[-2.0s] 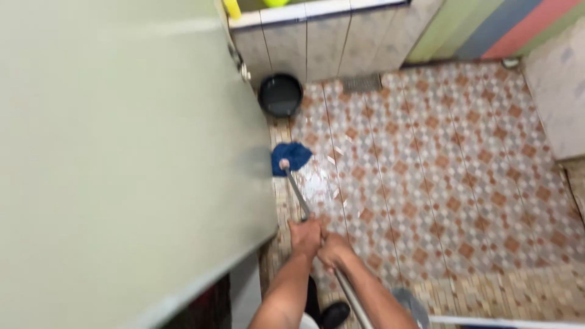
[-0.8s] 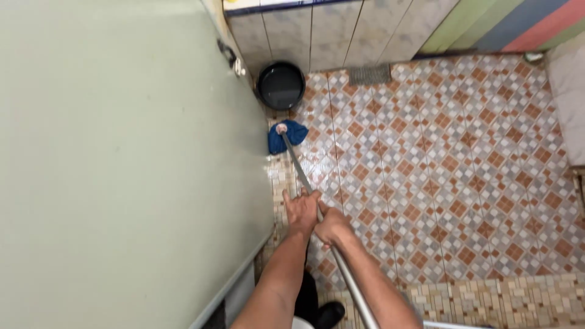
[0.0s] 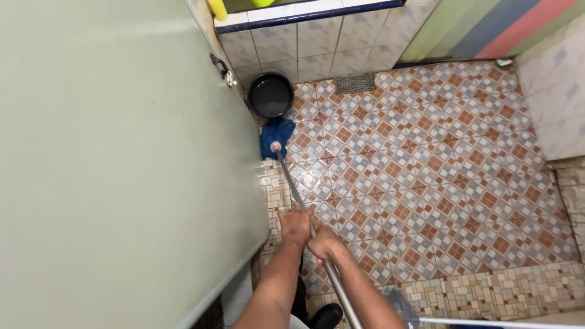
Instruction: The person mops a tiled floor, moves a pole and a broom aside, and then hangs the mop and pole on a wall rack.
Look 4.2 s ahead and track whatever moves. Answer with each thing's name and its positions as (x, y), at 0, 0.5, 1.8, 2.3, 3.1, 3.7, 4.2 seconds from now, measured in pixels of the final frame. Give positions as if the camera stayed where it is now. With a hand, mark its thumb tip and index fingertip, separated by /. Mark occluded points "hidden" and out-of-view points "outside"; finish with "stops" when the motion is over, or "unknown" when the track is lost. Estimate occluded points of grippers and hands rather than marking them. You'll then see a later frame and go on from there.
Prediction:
blue string mop with grey handle: (297, 197) (343, 281) (342, 140) (322, 126) (336, 113) (336, 67) (306, 105)
left hand: (312, 225)/(312, 205) (348, 279)/(360, 295) (367, 147)/(373, 155) (343, 132)/(346, 142) (336, 117)/(353, 131) (352, 66)/(351, 75) (319, 113)/(322, 117)
right hand: (315, 244)/(314, 216) (356, 319)/(358, 319) (377, 186)/(387, 193) (344, 154)/(349, 158) (342, 130)/(350, 132) (386, 71)/(379, 75) (323, 124)/(325, 134)

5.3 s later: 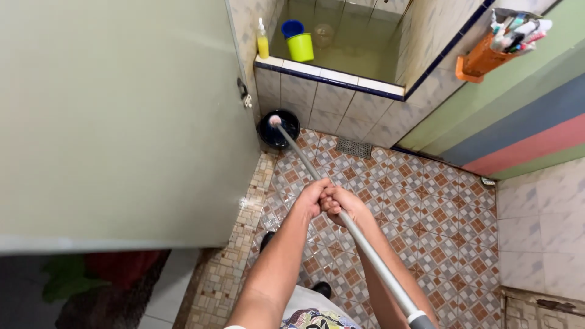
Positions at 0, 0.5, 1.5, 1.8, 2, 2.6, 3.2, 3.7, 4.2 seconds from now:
blue string mop with grey handle: (313, 172) (332, 203) (332, 199) (325, 174) (315, 160) (299, 142) (298, 136) (311, 148) (332, 185)
left hand: (330, 183)/(329, 188) (350, 213)/(354, 219) (352, 212)/(352, 217) (342, 183)/(344, 190) (328, 168)/(331, 175) (310, 161)/(316, 162) (309, 148)/(312, 153) (324, 158)/(325, 164) (347, 193)/(349, 200)
right hand: (323, 192)/(326, 195) (343, 231)/(349, 235) (342, 227)/(349, 230) (335, 193)/(337, 197) (325, 178)/(330, 182) (306, 153)/(307, 148) (304, 148)/(307, 149) (316, 168)/(321, 169) (338, 210)/(346, 212)

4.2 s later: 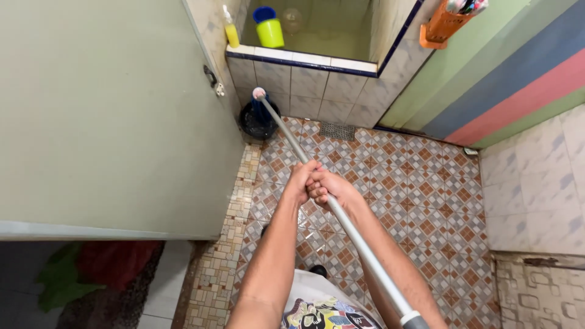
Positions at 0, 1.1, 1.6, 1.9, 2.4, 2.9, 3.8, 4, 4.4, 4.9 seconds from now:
blue string mop with grey handle: (301, 154) (304, 165) stops
left hand: (316, 162)/(319, 169) (320, 175)/(325, 181) stops
right hand: (307, 179)/(315, 181) (311, 195)/(318, 196) (310, 195)/(316, 200) (312, 195)/(317, 199) (312, 194)/(318, 197) (311, 196)/(317, 197) (312, 197)/(317, 197) (312, 197)/(316, 199) (313, 197)/(318, 200) (314, 199)/(321, 197)

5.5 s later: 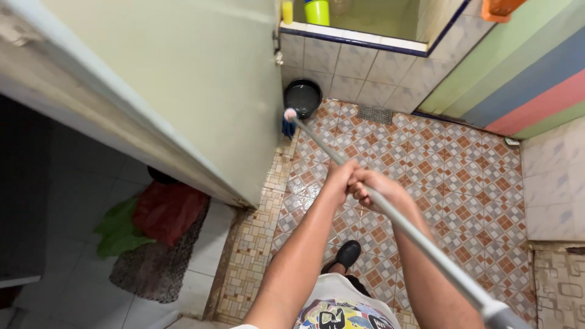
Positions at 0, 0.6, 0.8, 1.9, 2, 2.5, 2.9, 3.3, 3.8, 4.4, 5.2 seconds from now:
blue string mop with grey handle: (335, 156) (298, 197) (306, 189) (294, 217) (296, 215) (338, 195) (381, 187) (401, 177) (399, 173) (369, 148) (365, 165)
left hand: (356, 163)/(355, 172) (306, 195)/(313, 206) (313, 195)/(321, 204) (308, 240)/(310, 245) (313, 239)/(313, 241) (360, 196)/(372, 202) (396, 191)/(405, 202) (409, 188)/(414, 189) (404, 169)/(407, 166) (381, 142)/(382, 142) (374, 162)/(379, 163)
right hand: (351, 179)/(353, 182) (303, 205)/(305, 215) (310, 205)/(309, 216) (291, 230)/(291, 226) (294, 230)/(295, 233) (333, 200)/(336, 205) (384, 196)/(389, 199) (421, 184)/(426, 183) (428, 171)/(429, 170) (393, 146)/(391, 150) (393, 164)/(394, 163)

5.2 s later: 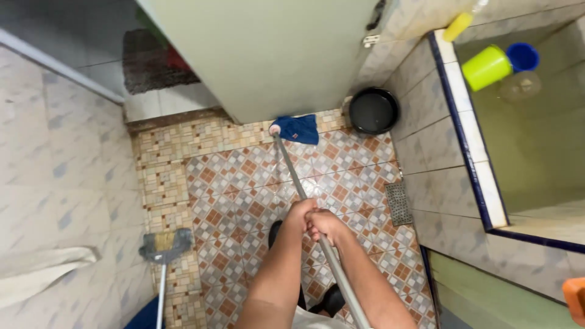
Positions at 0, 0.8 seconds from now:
blue string mop with grey handle: (300, 189) (311, 195)
left hand: (314, 201)/(316, 207) (327, 211)/(330, 216)
right hand: (306, 219)/(308, 220) (321, 227)/(320, 226)

